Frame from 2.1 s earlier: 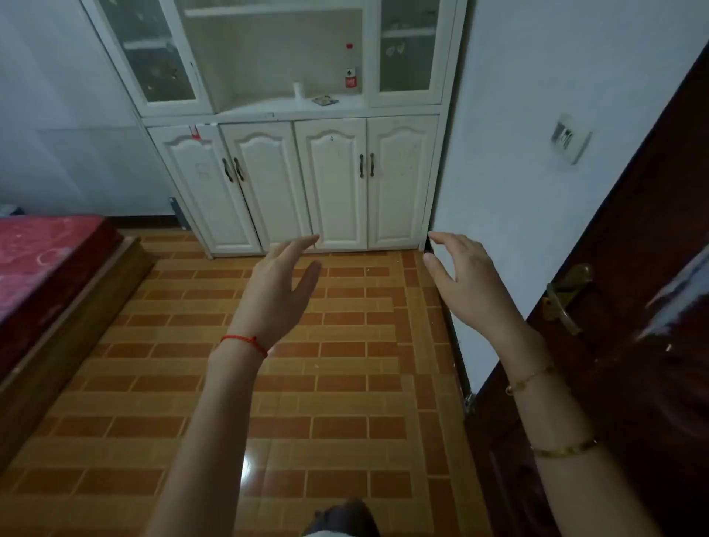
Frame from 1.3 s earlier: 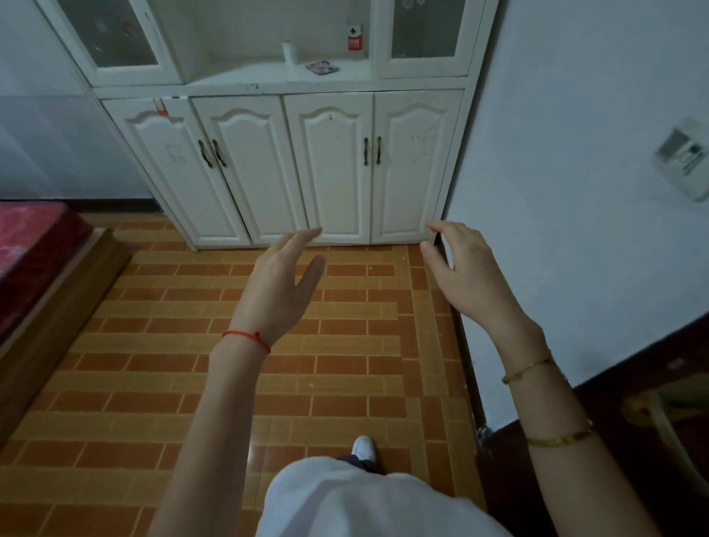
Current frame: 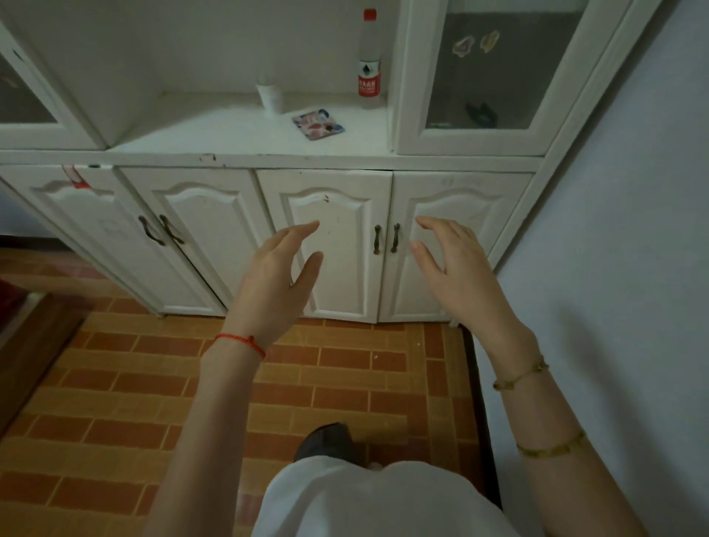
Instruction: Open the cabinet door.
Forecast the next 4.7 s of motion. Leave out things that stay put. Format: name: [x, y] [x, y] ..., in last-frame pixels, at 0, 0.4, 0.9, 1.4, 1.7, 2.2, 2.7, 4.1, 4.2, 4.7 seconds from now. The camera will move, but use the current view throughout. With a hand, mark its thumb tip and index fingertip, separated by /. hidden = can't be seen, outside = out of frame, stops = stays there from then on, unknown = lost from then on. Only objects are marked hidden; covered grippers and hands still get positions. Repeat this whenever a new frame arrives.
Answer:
white cabinet door with glass panel: [501, 66] [501, 66] [501, 66] [501, 66] [501, 66] [501, 66] outside outside outside outside
left hand: [319, 253]/[316, 220] [319, 174]/[321, 153] [316, 115]/[322, 97] [342, 58]/[350, 39] outside outside outside outside outside outside
right hand: [415, 241]/[418, 216] [386, 171]/[392, 155] [370, 121]/[380, 107] [397, 58]/[410, 43] outside outside outside outside outside outside

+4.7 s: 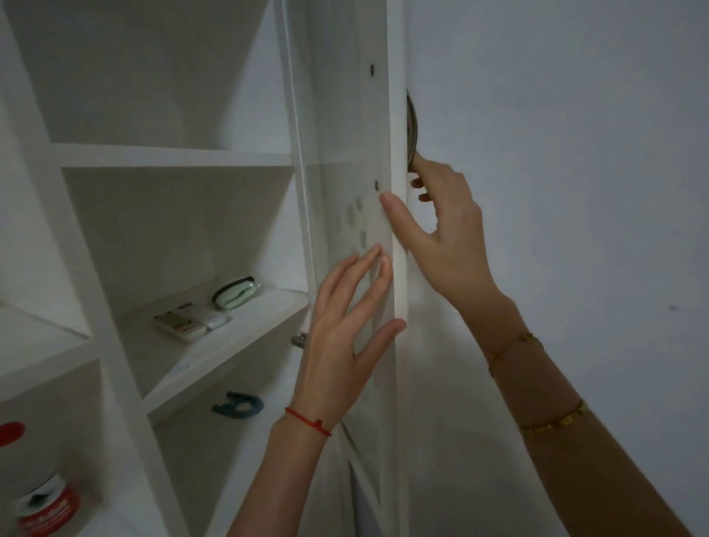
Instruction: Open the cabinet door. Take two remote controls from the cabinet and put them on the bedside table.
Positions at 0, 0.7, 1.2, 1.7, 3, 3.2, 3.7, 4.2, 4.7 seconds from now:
white cabinet door with glass panel: [354, 205] [387, 201] [392, 199] [396, 205] [353, 247] stops
cream TV remote with colored buttons: [179, 324] [179, 324] [179, 324] [179, 324] [179, 324] [179, 324] [181, 320] [187, 311] [240, 333]
white air conditioner remote with screen: [204, 316] [204, 316] [204, 316] [204, 316] [204, 316] [204, 316] [202, 314] [201, 305] [248, 324]
left hand: [401, 318]/[382, 260] [480, 293]/[467, 240] [489, 274]/[477, 230] [478, 273]/[465, 229] [207, 329]/[177, 307] [189, 320]/[168, 330] [192, 321]/[172, 343] [201, 320]/[181, 323] [255, 350]/[240, 343]
right hand: [390, 192]/[402, 153] [493, 181]/[504, 145] [505, 176]/[516, 140] [501, 179]/[515, 139] [229, 301]/[231, 298] [215, 303]/[230, 313] [206, 313]/[234, 314] [212, 307]/[210, 312] [270, 333]/[264, 327]

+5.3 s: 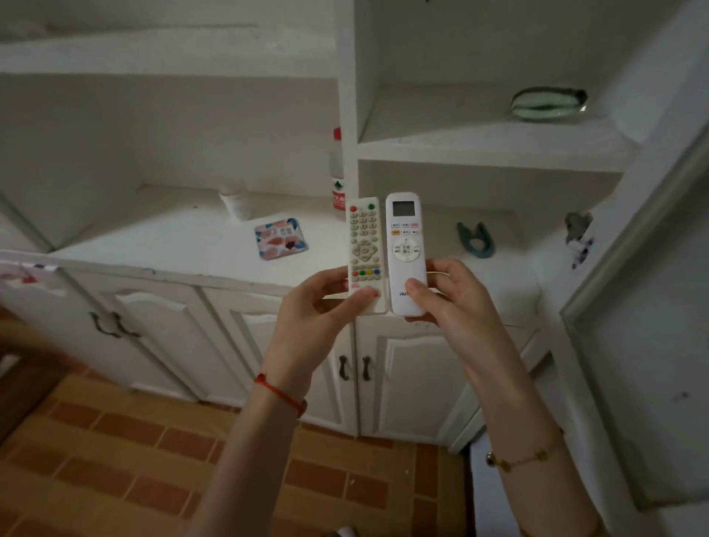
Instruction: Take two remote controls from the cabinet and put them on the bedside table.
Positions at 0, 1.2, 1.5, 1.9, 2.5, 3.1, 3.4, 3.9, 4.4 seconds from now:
cream TV remote with colored buttons: [367, 255] outside outside outside hidden hidden hidden hidden hidden
white air conditioner remote with screen: [405, 254] [56, 413] outside outside outside hidden hidden hidden hidden
left hand: [372, 291]/[365, 272] [11, 496]/outside outside outside unknown
right hand: [408, 281]/[415, 263] [62, 438]/[68, 412] outside outside outside unknown

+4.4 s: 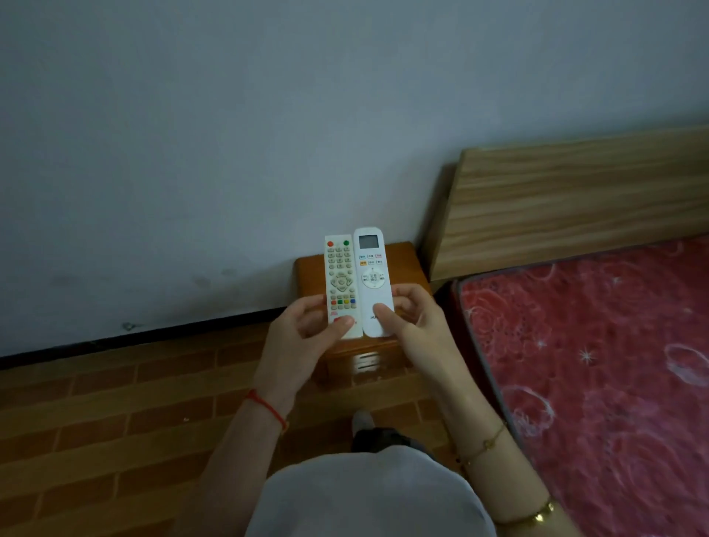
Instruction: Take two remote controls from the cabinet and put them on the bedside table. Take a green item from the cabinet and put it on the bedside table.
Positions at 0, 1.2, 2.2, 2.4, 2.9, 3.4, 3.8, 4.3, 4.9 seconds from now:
cream TV remote with colored buttons: [342, 286] [330, 287] [328, 300] [328, 299] [326, 299] [326, 299] [326, 299] [326, 299] hidden
white air conditioner remote with screen: [373, 281] [343, 285] [340, 299] [340, 298] [339, 297] [339, 297] [339, 297] [339, 297] hidden
left hand: [351, 323]/[333, 300] [336, 299]/[327, 296] [333, 312]/[323, 304] [331, 309]/[321, 302] [313, 283]/[307, 272] [295, 269]/[292, 252] [255, 298]/[244, 280] [62, 448]/[28, 434] outside
right hand: [376, 305]/[383, 293] [345, 294]/[349, 290] [342, 310]/[346, 303] [344, 306]/[348, 302] [349, 275]/[352, 266] [351, 248]/[353, 229] [325, 261]/[323, 242] [146, 343]/[130, 323] outside

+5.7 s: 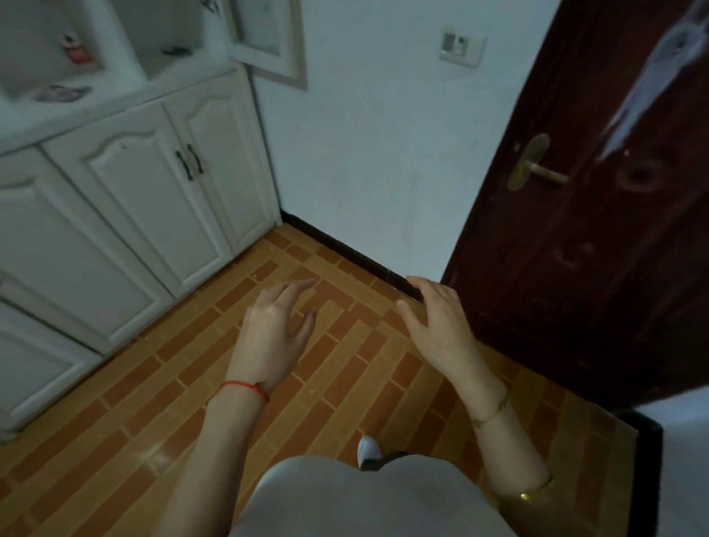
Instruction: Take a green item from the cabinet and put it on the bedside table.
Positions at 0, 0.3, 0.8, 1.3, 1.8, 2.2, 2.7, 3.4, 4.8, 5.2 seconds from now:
left hand: [315, 310]/[313, 284] [304, 258]/[297, 237] [267, 180]/[260, 167] [224, 118]/[220, 107] [211, 85]/[206, 78] [198, 47]/[191, 39] [171, 0]/outside outside outside outside
right hand: [401, 299]/[407, 276] [373, 240]/[375, 222] [318, 168]/[318, 159] [268, 109]/[269, 104] [245, 82]/[243, 77] [224, 43]/[221, 38] outside outside outside outside

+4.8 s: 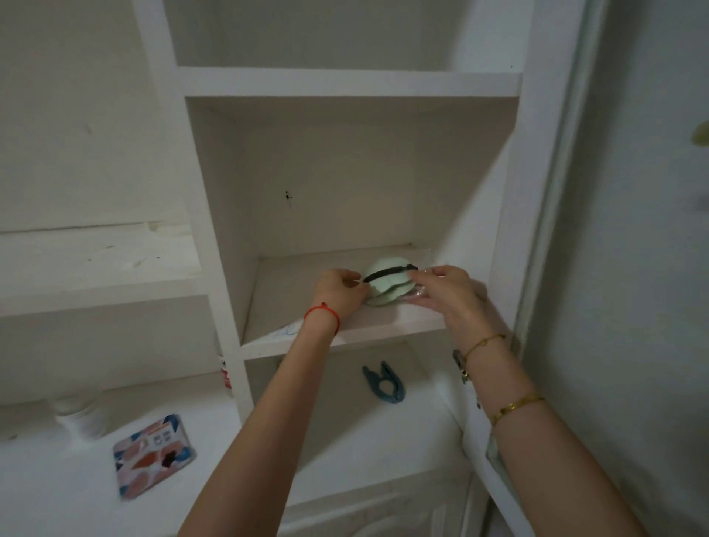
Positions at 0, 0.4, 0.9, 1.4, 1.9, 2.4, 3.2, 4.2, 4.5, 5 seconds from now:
green eye mask in clear bag: [389, 281] [369, 279] [296, 413] outside outside hidden hidden hidden hidden hidden
left hand: [366, 285]/[361, 279] [348, 285]/[336, 277] [262, 453]/[243, 412] outside unknown
right hand: [408, 279]/[417, 280] [402, 290]/[402, 283] [340, 431]/[341, 407] outside outside unknown

